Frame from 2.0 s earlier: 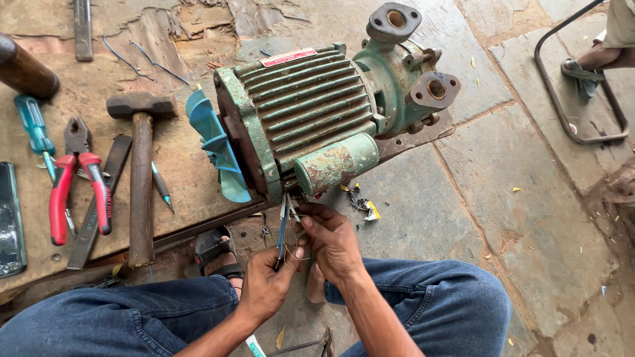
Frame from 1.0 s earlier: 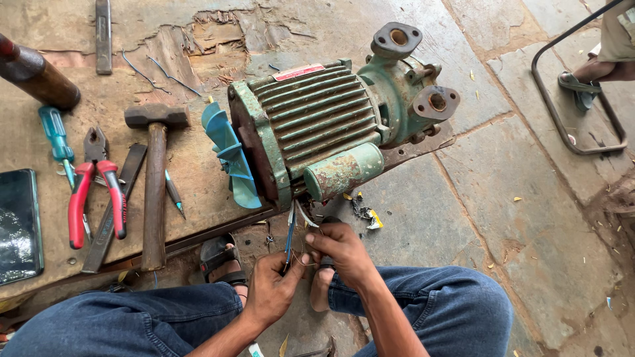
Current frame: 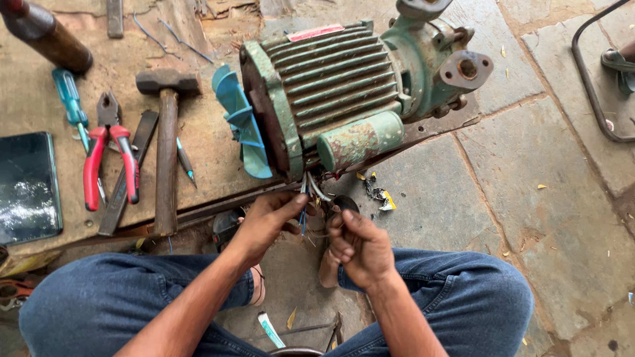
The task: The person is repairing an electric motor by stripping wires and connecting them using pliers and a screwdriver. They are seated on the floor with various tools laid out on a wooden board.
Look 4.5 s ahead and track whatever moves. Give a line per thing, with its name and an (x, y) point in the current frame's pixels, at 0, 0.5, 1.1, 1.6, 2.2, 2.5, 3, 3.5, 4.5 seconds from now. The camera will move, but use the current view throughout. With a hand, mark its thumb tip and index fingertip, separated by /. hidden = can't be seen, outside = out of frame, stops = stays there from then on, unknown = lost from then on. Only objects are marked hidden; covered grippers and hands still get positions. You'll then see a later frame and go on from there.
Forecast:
green electric pump motor: (342, 89) (342, 89) (342, 89) (350, 105) (357, 73) (349, 79) stops
red-handled pliers: (109, 140) (109, 140) (109, 140) (109, 140) (109, 140) (109, 140) (107, 143) (150, 189) (325, 234)
bundle of blue and white motor wires: (308, 192) (305, 194) (315, 230) (315, 230) (315, 230) (315, 230) (315, 230) (315, 230) (294, 170)
left hand: (302, 198)/(308, 211) (290, 204)/(290, 211) (260, 167)/(236, 149) (316, 137)/(283, 126) (310, 94)/(276, 80) (70, 85)/(65, 94) (120, 149)/(85, 150) (133, 190)/(126, 181) (293, 189)/(295, 180)
right hand: (347, 210)/(335, 225) (339, 215)/(332, 236) (416, 173)/(429, 182) (466, 94)/(477, 75) (483, 57)/(493, 49) (484, 124)/(517, 108) (346, 276)/(346, 270) (319, 281)/(319, 271) (346, 284)/(305, 245)

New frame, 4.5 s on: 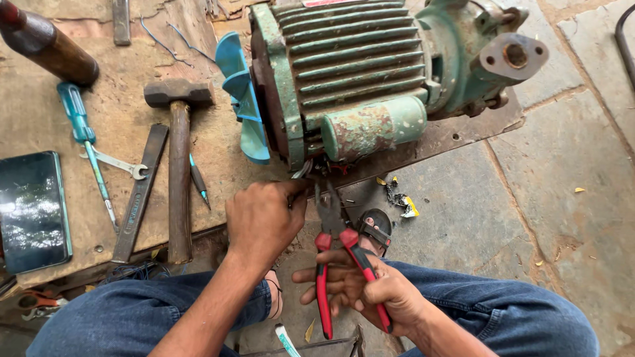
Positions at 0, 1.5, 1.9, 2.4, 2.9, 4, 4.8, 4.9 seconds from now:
red-handled pliers: (338, 246) (339, 232) (345, 237) (391, 222) (456, 131) (460, 134) (456, 138) (456, 138)
left hand: (301, 195)/(305, 185) (328, 200)/(330, 205) (327, 202)/(337, 203) (323, 184)/(323, 180) (320, 174)/(332, 180) (319, 186)/(324, 185) (311, 188)/(317, 186) (309, 186)/(313, 185)
right hand: (364, 304)/(317, 258) (327, 286)/(350, 257) (342, 293)/(339, 255) (387, 272)/(382, 255) (434, 152)/(453, 149) (419, 154)/(420, 136) (344, 187)/(342, 177) (329, 182)/(330, 177)

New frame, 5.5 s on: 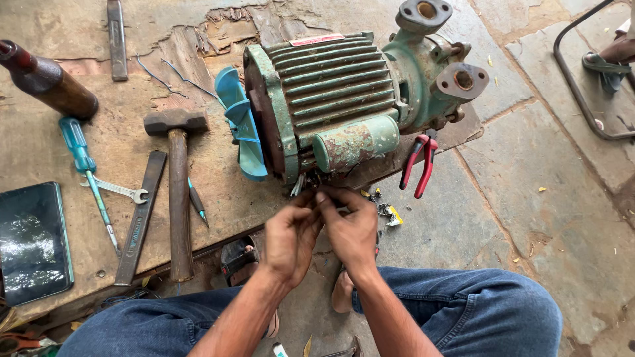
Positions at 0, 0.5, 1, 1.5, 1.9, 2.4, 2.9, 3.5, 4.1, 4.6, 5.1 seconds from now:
red-handled pliers: (424, 150) (424, 150) (424, 150) (424, 150) (424, 150) (424, 150) (424, 150) (424, 150) (424, 150) (423, 151) (424, 207)
left hand: (303, 208)/(320, 189) (267, 183)/(316, 177) (263, 183)/(316, 178) (262, 181)/(318, 175) (263, 181)/(319, 175) (263, 183)/(318, 179) (266, 184)/(319, 180) (266, 185)/(317, 183) (267, 185)/(316, 181) (271, 184)/(317, 180) (307, 186)/(308, 188)
right hand: (322, 197)/(322, 189) (324, 194)/(324, 187) (325, 191)/(325, 185) (318, 195)/(319, 190) (316, 192)/(320, 186) (314, 188)/(319, 185) (318, 185)/(319, 184) (317, 186)/(317, 188) (315, 188)/(320, 183) (399, 173)/(422, 164) (412, 254)/(411, 237)

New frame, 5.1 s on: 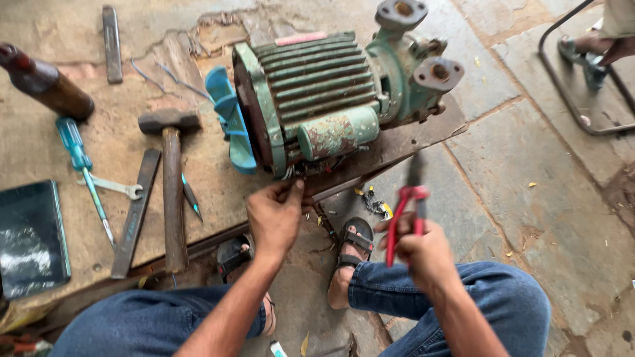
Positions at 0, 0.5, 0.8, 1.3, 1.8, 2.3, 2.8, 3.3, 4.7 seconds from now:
red-handled pliers: (412, 201) (337, 236) (331, 230) (337, 231) (332, 228) (329, 231) (327, 235) (333, 230) (331, 231)
left hand: (300, 182)/(301, 185) (300, 179)/(298, 188) (298, 179)/(301, 188) (293, 179)/(296, 202) (291, 177)/(301, 189) (291, 178)/(300, 198) (290, 177)/(294, 207) (292, 178)/(297, 205) (291, 177)/(300, 191)
right hand: (402, 247)/(401, 232) (370, 284)/(327, 256) (363, 280)/(329, 253) (343, 286)/(331, 259) (370, 277)/(327, 244) (348, 285)/(323, 252) (360, 281)/(320, 245) (365, 277)/(329, 244) (370, 283)/(324, 240)

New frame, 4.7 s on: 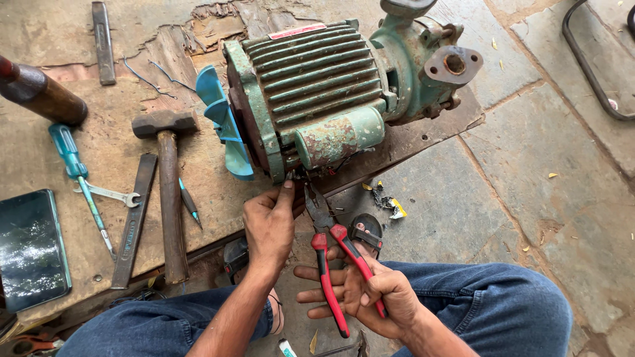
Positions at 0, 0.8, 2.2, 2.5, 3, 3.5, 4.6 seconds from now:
bundle of blue and white motor wires: (293, 176) (293, 185) (286, 193) stops
left hand: (288, 181)/(299, 195) (312, 212)/(302, 198) (333, 227)/(352, 211) (339, 225)/(351, 213) (338, 231)/(352, 219) (336, 221)/(359, 216) (332, 227)/(348, 219)
right hand: (375, 301)/(325, 251) (372, 295)/(333, 255) (359, 292)/(340, 281) (329, 308)/(354, 280) (354, 293)/(345, 279) (352, 291)/(351, 279) (339, 309)/(351, 277)

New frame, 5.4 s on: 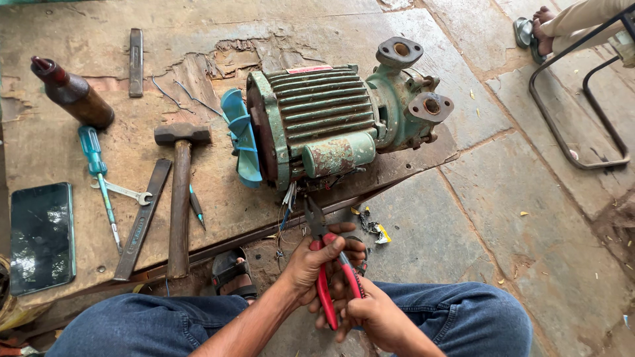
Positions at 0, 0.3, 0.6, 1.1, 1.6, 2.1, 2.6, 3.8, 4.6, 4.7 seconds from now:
red-handled pliers: (328, 253) (325, 269) (247, 222) (156, 176) (164, 188) stops
bundle of blue and white motor wires: (290, 199) (290, 199) (290, 199) (292, 197) (291, 195) (294, 189) stops
left hand: (340, 241)/(351, 227) (341, 259)/(349, 248) (265, 211)/(258, 199) (163, 209)/(142, 180) (198, 177)/(180, 156) (289, 197)/(290, 203) (286, 195)/(301, 206) (284, 192)/(300, 201) (286, 193)/(301, 203) (288, 196)/(302, 205)
right hand: (350, 313)/(326, 288) (362, 259)/(350, 281) (318, 202)/(320, 204) (314, 192)/(305, 195) (307, 196)/(310, 194) (308, 200)/(311, 195) (305, 187)/(307, 185) (305, 191)/(311, 188) (306, 196)/(314, 192) (299, 208)/(306, 199)

